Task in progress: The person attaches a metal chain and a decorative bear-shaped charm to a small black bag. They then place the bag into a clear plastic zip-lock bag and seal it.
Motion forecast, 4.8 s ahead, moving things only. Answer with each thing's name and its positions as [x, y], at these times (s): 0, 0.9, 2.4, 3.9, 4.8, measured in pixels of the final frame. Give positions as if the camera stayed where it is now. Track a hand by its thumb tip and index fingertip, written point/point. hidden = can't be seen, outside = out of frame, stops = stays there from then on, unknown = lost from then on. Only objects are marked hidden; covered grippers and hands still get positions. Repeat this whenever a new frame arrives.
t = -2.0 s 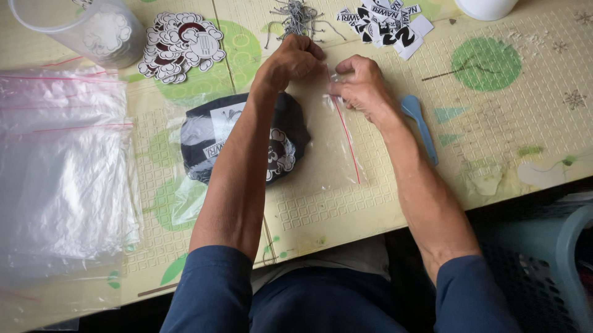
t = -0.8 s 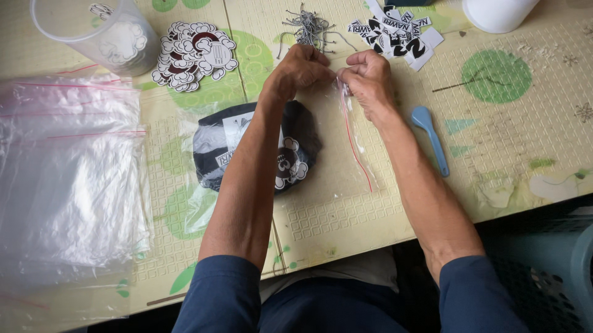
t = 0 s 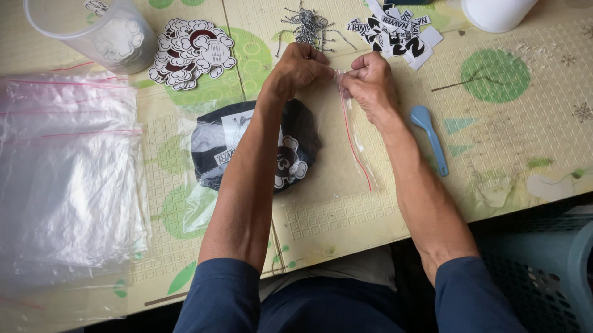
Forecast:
right hand: [337, 80]/[351, 67] [337, 77]/[353, 72] [347, 96]/[354, 87] [350, 117]/[363, 113] [353, 126]/[368, 123]

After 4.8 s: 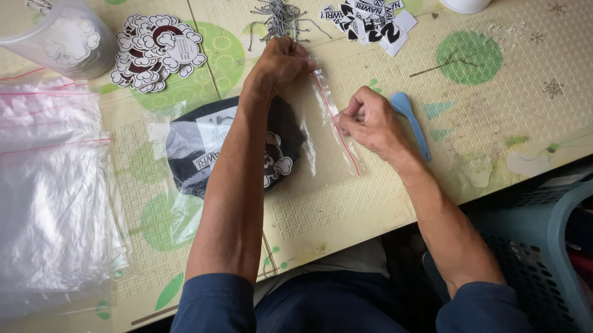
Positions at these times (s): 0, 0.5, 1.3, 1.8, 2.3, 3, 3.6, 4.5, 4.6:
right hand: [333, 119]/[348, 115] [332, 109]/[342, 104] [343, 122]/[354, 119] [346, 131]/[359, 127] [345, 138]/[360, 134] [349, 151]/[367, 147] [355, 161]/[370, 160] [363, 161]/[376, 156] [363, 129]/[374, 125]

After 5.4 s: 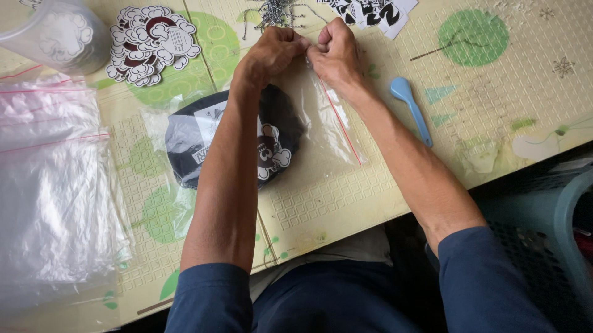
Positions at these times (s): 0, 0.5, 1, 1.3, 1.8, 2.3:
left hand: [310, 42]/[307, 53] [300, 54]/[301, 58] [299, 58]/[291, 54] [301, 56]/[289, 53] [302, 57]/[295, 56] [294, 48]/[286, 49]
right hand: [310, 46]/[324, 44] [325, 78]/[332, 71] [337, 111]/[350, 111] [351, 141]/[357, 140] [358, 164]/[370, 169] [363, 164]/[358, 160]

